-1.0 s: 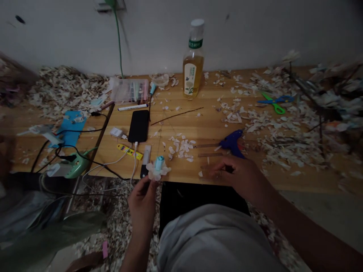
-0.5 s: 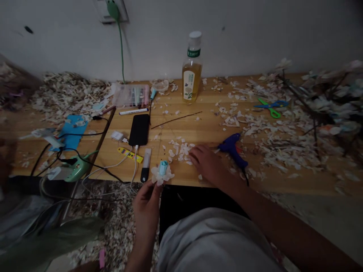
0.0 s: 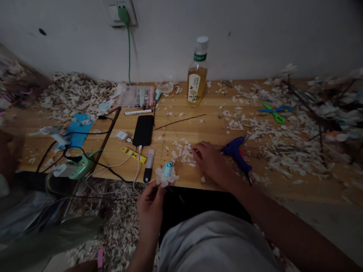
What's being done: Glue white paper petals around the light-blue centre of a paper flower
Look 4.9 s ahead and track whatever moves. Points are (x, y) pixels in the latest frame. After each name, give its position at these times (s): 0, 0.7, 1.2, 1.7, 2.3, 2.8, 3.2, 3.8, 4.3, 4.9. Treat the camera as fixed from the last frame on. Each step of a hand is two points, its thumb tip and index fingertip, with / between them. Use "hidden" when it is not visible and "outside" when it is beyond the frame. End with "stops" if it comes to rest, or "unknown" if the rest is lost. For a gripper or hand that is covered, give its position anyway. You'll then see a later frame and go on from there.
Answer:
white paper flower with light-blue centre: (167, 174) (176, 239) (186, 250) (188, 242) (189, 239) (184, 227) stops
white paper petal: (192, 150) (194, 220) (189, 235) (189, 228) (191, 224) (188, 214) stops
left hand: (164, 184)/(163, 180) (164, 234)/(172, 216) (164, 233)/(179, 224) (168, 225)/(179, 222) (168, 221)/(177, 219) (166, 217)/(175, 213) stops
right hand: (193, 151)/(191, 152) (204, 219)/(195, 218) (195, 243)/(192, 245) (212, 243)/(194, 245) (209, 224)/(190, 225) (211, 214)/(196, 205) (199, 216)/(189, 212) (199, 215)/(191, 214) (198, 215)/(187, 207) (198, 218)/(191, 215)

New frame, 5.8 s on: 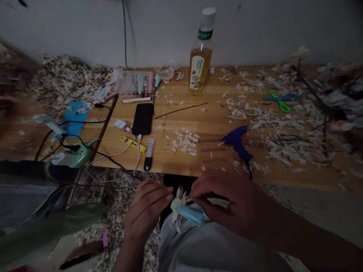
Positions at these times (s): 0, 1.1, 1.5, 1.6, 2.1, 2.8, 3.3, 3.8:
white paper flower with light-blue centre: (182, 210) (164, 179) (160, 171) (164, 174) (162, 167) (172, 177) (162, 171) (157, 175)

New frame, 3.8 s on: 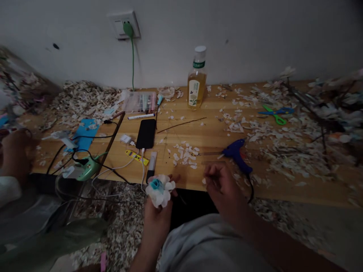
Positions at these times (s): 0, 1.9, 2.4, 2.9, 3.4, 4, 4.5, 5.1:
white paper flower with light-blue centre: (159, 189) (172, 192) (172, 191) (156, 181) (151, 181) (143, 189) (150, 187) (170, 178)
blue hot glue gun: (236, 152) hidden hidden (243, 160) (227, 159) stops
white paper petal: hidden hidden hidden hidden hidden hidden (189, 151) (176, 186)
left hand: (172, 192)/(174, 186) (154, 196)/(161, 189) (154, 195)/(161, 189) (142, 190)/(149, 182) (138, 189)/(144, 182) (130, 197)/(135, 189) (141, 197)/(145, 190) (167, 194)/(169, 191)

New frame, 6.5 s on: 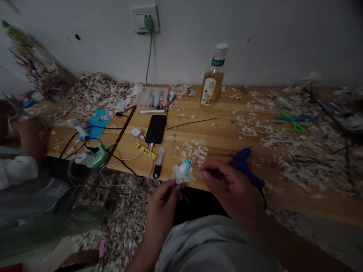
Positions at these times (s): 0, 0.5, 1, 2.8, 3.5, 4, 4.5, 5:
white paper flower with light-blue centre: (184, 171) (179, 185) (182, 238) hidden (188, 246) (187, 248) (168, 224) (168, 210)
white paper petal: (192, 178) (193, 185) hidden hidden hidden hidden hidden hidden
left hand: (181, 185)/(182, 183) (176, 193)/(175, 188) (170, 235)/(179, 210) unknown
right hand: (204, 173)/(200, 172) (200, 183)/(199, 183) (211, 233)/(209, 235) (214, 237)/(196, 249) (208, 243)/(196, 237) (204, 236)/(198, 236) (211, 185)/(206, 183) (205, 153)/(207, 152)

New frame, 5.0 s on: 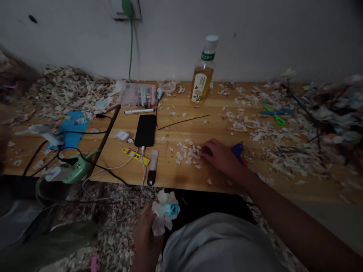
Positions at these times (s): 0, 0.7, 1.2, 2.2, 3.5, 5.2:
white paper flower with light-blue centre: (170, 225) (167, 207) (180, 211) (186, 234) (204, 251) (186, 234)
white paper petal: hidden hidden (198, 151) (204, 185) (209, 240) (199, 224)
right hand: (200, 153)/(201, 151) (202, 154)/(202, 153) (203, 155)/(199, 152) (212, 186)/(204, 189) (219, 246)/(217, 247) (209, 228)/(203, 229)

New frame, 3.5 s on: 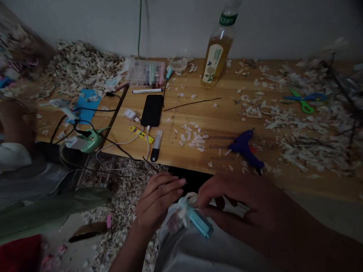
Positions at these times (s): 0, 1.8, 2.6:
white paper flower with light-blue centre: (190, 213) (178, 201) (176, 181)
white paper petal: (195, 202) (190, 193) (185, 189)
left hand: (178, 199)/(185, 192) (172, 195)/(177, 187) (169, 189)/(176, 184)
right hand: (202, 208)/(201, 209) (197, 195)/(192, 195) (196, 195)/(187, 190)

